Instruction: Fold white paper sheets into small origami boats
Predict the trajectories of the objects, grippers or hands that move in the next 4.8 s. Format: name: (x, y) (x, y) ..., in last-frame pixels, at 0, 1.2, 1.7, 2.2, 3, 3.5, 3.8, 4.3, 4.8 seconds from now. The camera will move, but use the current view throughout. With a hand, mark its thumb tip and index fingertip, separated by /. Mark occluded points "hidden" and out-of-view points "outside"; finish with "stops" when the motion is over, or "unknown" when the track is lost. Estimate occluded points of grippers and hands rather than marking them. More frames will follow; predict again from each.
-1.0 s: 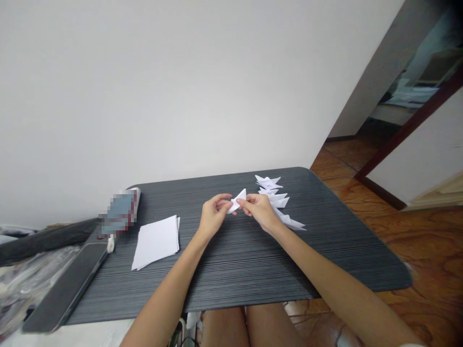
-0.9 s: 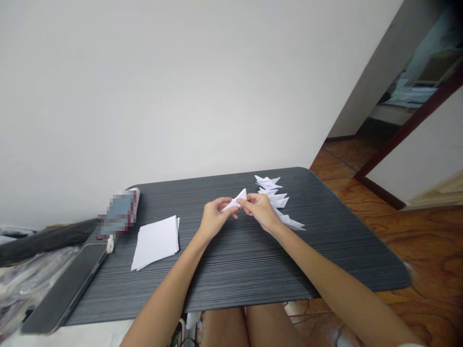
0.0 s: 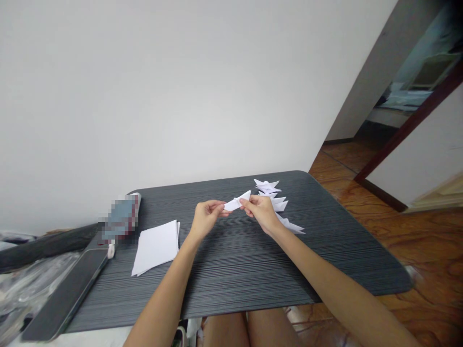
white origami paper boat: (237, 202) (233, 196) (232, 203) (231, 202) (230, 215) (228, 218) (228, 207) (276, 248) (283, 228)
left hand: (228, 205)/(229, 205) (222, 202)/(224, 203) (223, 205)/(226, 208) (222, 204)/(223, 208) (230, 216)/(229, 215) (226, 217)/(228, 219) (220, 203)/(222, 202) (234, 212)/(238, 215) (240, 217)/(244, 222)
right hand: (240, 199)/(241, 206) (250, 192)/(247, 184) (246, 203)/(239, 203) (244, 203)/(239, 204) (238, 213)/(233, 215) (235, 218)/(231, 221) (237, 208)/(235, 210) (291, 245)/(287, 247) (294, 227)/(289, 229)

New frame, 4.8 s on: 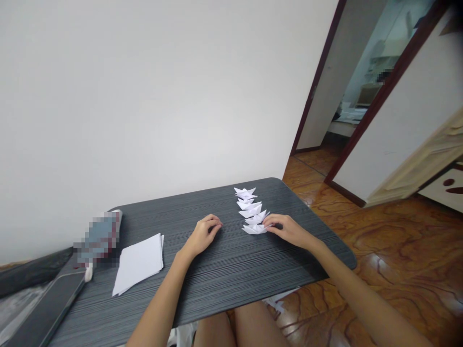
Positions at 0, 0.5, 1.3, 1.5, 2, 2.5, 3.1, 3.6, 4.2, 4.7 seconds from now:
white paper sheet: (140, 262) (138, 264) (206, 228) (212, 209) (212, 216) (214, 216) (215, 228) (218, 233) (212, 232) (216, 229)
left hand: (221, 224)/(225, 229) (133, 289)/(134, 261) (185, 223)/(189, 223) (193, 206)/(196, 206) (192, 215)/(198, 215) (208, 220)/(210, 210) (214, 218)/(215, 211) (215, 219)/(217, 219) (209, 216)/(212, 218) (207, 216)/(210, 218)
right hand: (267, 228)/(264, 230) (281, 230)/(276, 225) (232, 236)/(225, 211) (217, 211)/(214, 206) (220, 211)/(213, 209) (227, 206)/(218, 190) (220, 218)/(219, 221) (219, 217)/(219, 226) (218, 217)/(220, 218) (216, 211)/(219, 214)

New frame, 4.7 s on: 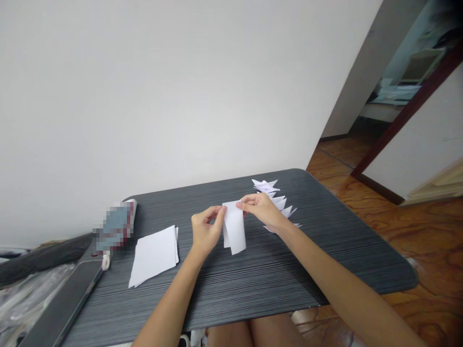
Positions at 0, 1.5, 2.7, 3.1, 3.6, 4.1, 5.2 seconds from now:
white paper sheet: (234, 226) (220, 211) (230, 225) (232, 209) (235, 219) (235, 212) (238, 213)
left hand: (224, 210)/(227, 213) (203, 202)/(206, 202) (202, 203)/(206, 203) (223, 207)/(223, 208) (220, 210)/(223, 209) (228, 210)/(232, 211) (233, 216)/(234, 213)
right hand: (235, 206)/(237, 209) (231, 221)/(233, 222) (244, 211)/(245, 220) (233, 211)/(230, 201) (238, 211)/(231, 212) (244, 207)/(234, 209) (237, 203)/(236, 204)

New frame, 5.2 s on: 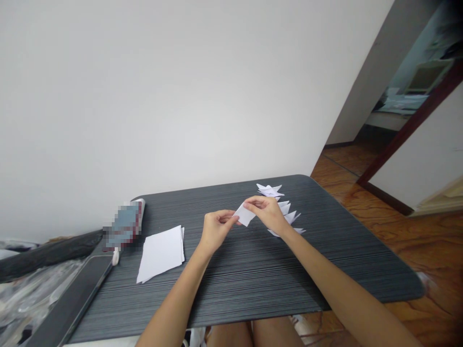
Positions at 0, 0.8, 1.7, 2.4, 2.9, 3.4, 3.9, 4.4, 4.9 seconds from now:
white paper sheet: (245, 215) (244, 218) (230, 215) (239, 209) (239, 210) (241, 209) (246, 210) (247, 213) (248, 213)
left hand: (240, 217)/(240, 215) (239, 220)/(237, 221) (222, 205)/(223, 207) (232, 213)/(232, 205) (230, 213)/(231, 210) (233, 214)/(234, 211) (237, 213)/(235, 212) (241, 213)/(245, 215) (244, 216)/(245, 217)
right hand: (244, 205)/(242, 206) (243, 210)/(242, 215) (234, 214)/(232, 211) (244, 204)/(239, 200) (243, 207)/(237, 208) (243, 207)/(240, 208) (245, 201)/(247, 202) (244, 203)/(248, 205) (243, 204)/(249, 198)

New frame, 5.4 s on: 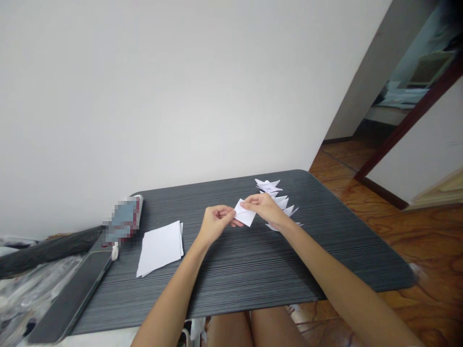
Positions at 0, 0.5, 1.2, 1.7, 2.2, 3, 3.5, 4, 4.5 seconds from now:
left hand: (239, 212)/(239, 215) (237, 212)/(238, 214) (239, 213)/(238, 214) (240, 211)/(239, 215) (231, 206)/(232, 202) (236, 210)/(241, 216) (230, 208)/(240, 209) (235, 212)/(242, 215) (237, 211)/(244, 216)
right hand: (240, 205)/(241, 209) (240, 206)/(239, 208) (239, 204)/(236, 205) (236, 209)/(236, 206) (243, 212)/(236, 197) (239, 212)/(232, 206) (246, 209)/(236, 208) (248, 212)/(241, 216) (250, 213)/(239, 218)

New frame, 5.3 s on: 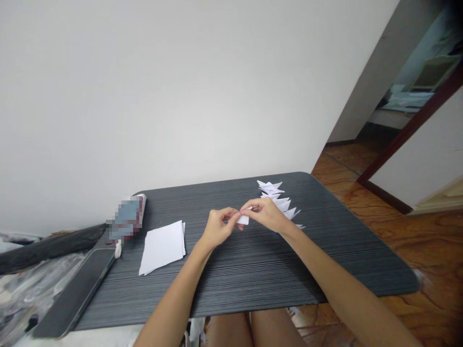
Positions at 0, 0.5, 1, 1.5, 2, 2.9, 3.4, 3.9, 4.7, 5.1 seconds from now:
white paper sheet: (243, 218) (241, 207) (238, 206) (235, 214) (234, 221) (238, 207) (240, 214) (244, 207) stops
left hand: (241, 214)/(244, 221) (235, 210)/(239, 201) (233, 208)/(236, 204) (237, 211)/(232, 213) (236, 214)/(233, 215) (233, 209)/(232, 203) (237, 210)/(239, 205) (240, 213)/(243, 197) (240, 213)/(242, 197) (238, 210)/(243, 203)
right hand: (242, 211)/(240, 214) (245, 198)/(240, 201) (238, 208)/(233, 200) (237, 211)/(238, 210) (240, 218)/(237, 215) (240, 209)/(238, 193) (238, 214)/(235, 202) (240, 209)/(237, 194) (244, 205)/(236, 194) (240, 209)/(243, 197)

